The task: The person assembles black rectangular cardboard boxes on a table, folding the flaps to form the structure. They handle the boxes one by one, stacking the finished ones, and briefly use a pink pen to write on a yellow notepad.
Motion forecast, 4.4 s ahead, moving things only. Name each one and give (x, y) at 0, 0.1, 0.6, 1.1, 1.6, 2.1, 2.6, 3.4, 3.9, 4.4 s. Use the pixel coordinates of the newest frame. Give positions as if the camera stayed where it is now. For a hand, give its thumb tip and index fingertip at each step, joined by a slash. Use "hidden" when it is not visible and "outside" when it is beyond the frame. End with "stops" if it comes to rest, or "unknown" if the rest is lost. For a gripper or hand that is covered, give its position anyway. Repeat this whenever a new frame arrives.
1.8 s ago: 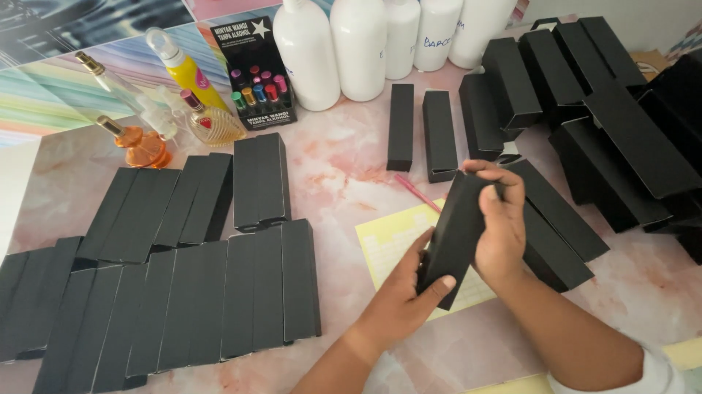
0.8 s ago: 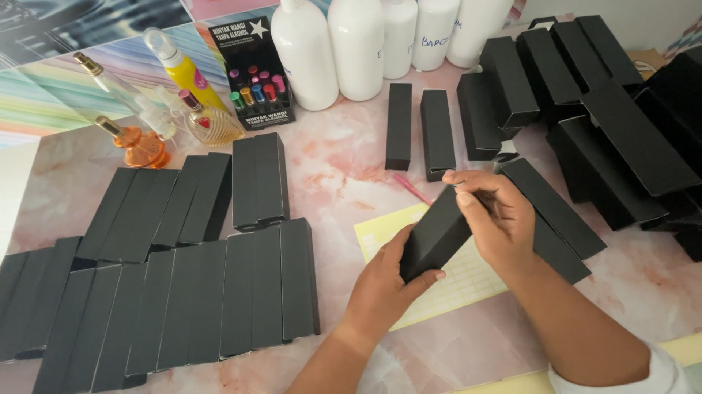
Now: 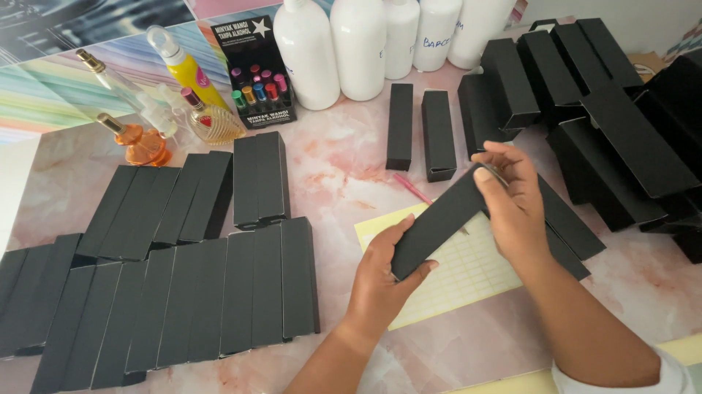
black rectangular cardboard box: (442, 222) (444, 220) (464, 237) (458, 248) (465, 213) (466, 219) (425, 218) (450, 214) (434, 228) (438, 231)
left hand: (431, 265)/(410, 219) (441, 275)/(411, 216) (456, 309)/(454, 248) (470, 316)/(451, 247) (430, 270)/(459, 255) (452, 284)/(407, 216) (422, 258)/(384, 207) (450, 285)/(427, 220) (428, 259)/(394, 209) (446, 286)/(417, 220)
right hand: (482, 174)/(487, 147) (474, 172)/(475, 161) (497, 163)/(475, 171) (486, 176)/(463, 184) (482, 180)/(508, 147) (513, 174)/(505, 162) (416, 241)/(453, 155) (488, 173)/(485, 160) (468, 185)/(469, 177) (467, 184)/(458, 172)

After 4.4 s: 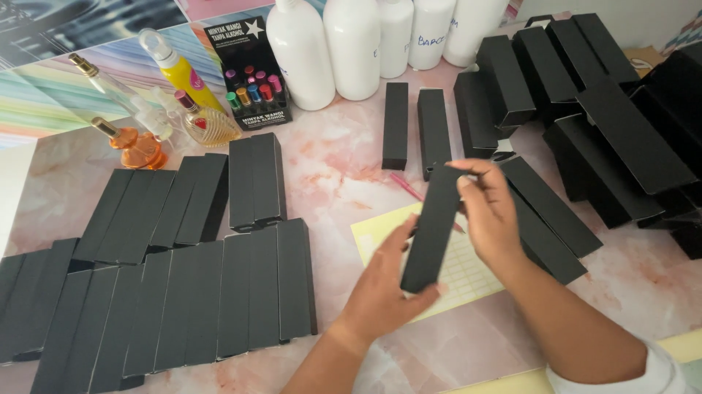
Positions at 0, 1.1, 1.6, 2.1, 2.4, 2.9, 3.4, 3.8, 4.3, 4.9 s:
black rectangular cardboard box: (432, 230) (450, 217) (460, 237) (450, 229) (458, 227) (464, 222) (450, 216) (451, 224) (460, 240) (444, 223)
left hand: (441, 285)/(412, 219) (441, 282)/(431, 233) (432, 298)/(438, 235) (423, 285)/(426, 231) (415, 280)/(439, 236) (448, 290)/(427, 223) (439, 282)/(422, 221) (448, 294)/(419, 222) (426, 307)/(435, 229) (439, 282)/(423, 230)
right hand: (461, 182)/(452, 170) (450, 188)/(479, 158) (492, 178)/(496, 177) (474, 177)/(475, 167) (490, 172)/(475, 165) (483, 179)/(492, 163) (496, 169)/(482, 157) (496, 171)/(489, 167) (520, 162)/(483, 177) (469, 170)/(462, 153)

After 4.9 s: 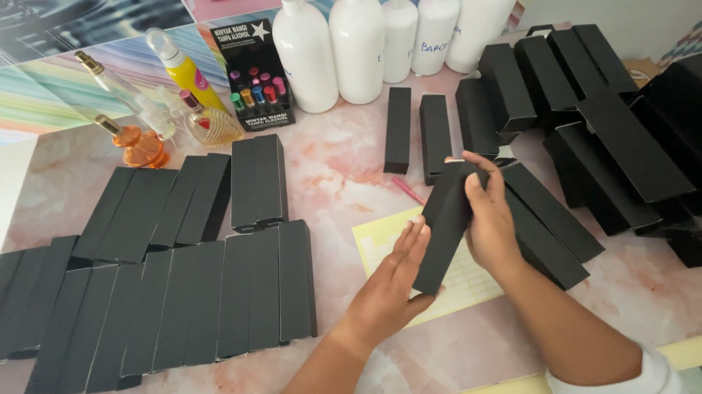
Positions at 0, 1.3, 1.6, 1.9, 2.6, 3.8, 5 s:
black rectangular cardboard box: (446, 228) (459, 231) (465, 247) (452, 220) (447, 223) (444, 227) (443, 235)
left hand: (441, 286)/(426, 233) (426, 288)/(446, 244) (441, 305)/(459, 258) (444, 286)/(428, 231) (447, 296)/(424, 230) (443, 300)/(420, 228) (450, 300)/(449, 245)
right hand: (472, 175)/(465, 158) (465, 184)/(479, 169) (482, 175)/(482, 182) (465, 187)/(474, 148) (461, 192)/(474, 157) (481, 179)/(467, 159) (459, 183)/(439, 167)

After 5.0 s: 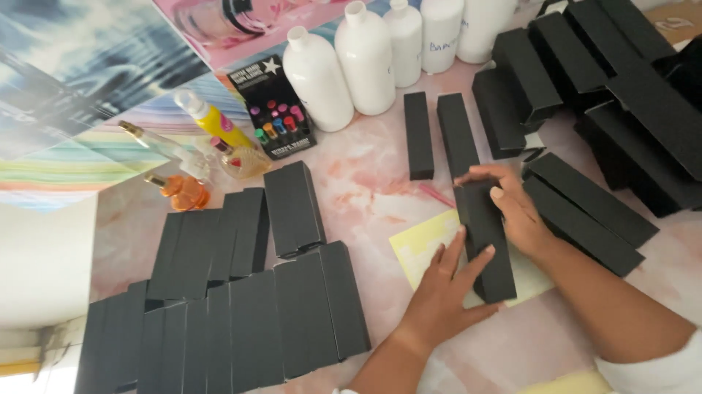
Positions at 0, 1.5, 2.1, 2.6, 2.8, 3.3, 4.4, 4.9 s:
black rectangular cardboard box: (485, 241) (478, 224) (409, 266) (374, 283) (370, 284) (365, 289) (357, 284) (357, 284)
left hand: (501, 304)/(492, 250) (500, 295)/(509, 269) (418, 344)/(423, 323) (398, 345)/(368, 301) (398, 338)/(355, 299) (397, 344)/(349, 307) (430, 249)/(426, 223) (442, 254)/(426, 228)
right hand: (494, 189)/(471, 173) (486, 182)/(478, 174) (426, 237)/(413, 213) (362, 253)/(354, 234) (359, 252)/(349, 236) (352, 255)/(344, 246) (442, 238)/(429, 217) (446, 252)/(433, 242)

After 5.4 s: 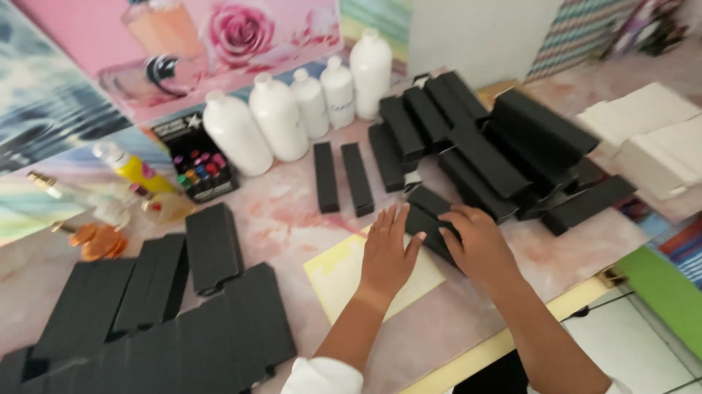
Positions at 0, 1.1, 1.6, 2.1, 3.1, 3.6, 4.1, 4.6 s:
black rectangular cardboard box: (443, 212) (366, 253) (344, 264) (350, 261) (369, 248) (364, 243) (364, 247) (365, 249)
left hand: (426, 236)/(406, 206) (364, 249)/(340, 228) (356, 292)/(327, 252) (359, 297)/(333, 254) (374, 305)/(370, 267) (367, 297)/(376, 271) (370, 307)/(356, 260) (378, 308)/(363, 264)
right hand: (443, 230)/(440, 217) (367, 274)/(377, 228) (369, 221)/(352, 215) (374, 219)/(366, 220) (378, 212)/(381, 188) (364, 226)/(376, 190) (368, 219)/(381, 192) (377, 214)/(370, 198)

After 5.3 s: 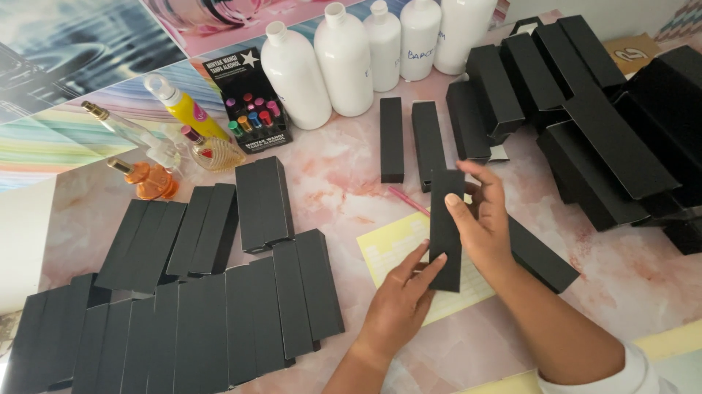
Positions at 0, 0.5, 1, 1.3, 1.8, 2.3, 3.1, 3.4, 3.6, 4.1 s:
black rectangular cardboard box: (446, 230) (447, 231) (450, 231) (443, 251) (442, 235) (449, 250) (437, 253) (451, 260) (444, 248) (445, 245)
left hand: (429, 287)/(443, 257) (430, 289)/(441, 253) (438, 292)/(436, 248) (456, 306)/(414, 238) (459, 312)/(404, 233) (412, 279)/(417, 239) (443, 289)/(417, 241) (456, 324)/(427, 250) (432, 311)/(425, 246) (446, 298)/(428, 251)
right hand: (451, 199)/(461, 168) (463, 188)/(464, 170) (469, 188)/(467, 169) (455, 209)/(451, 191) (463, 197)/(457, 181) (509, 203)/(481, 200) (436, 233)/(451, 201) (459, 205)/(446, 196) (458, 202)/(439, 182) (456, 205)/(450, 185)

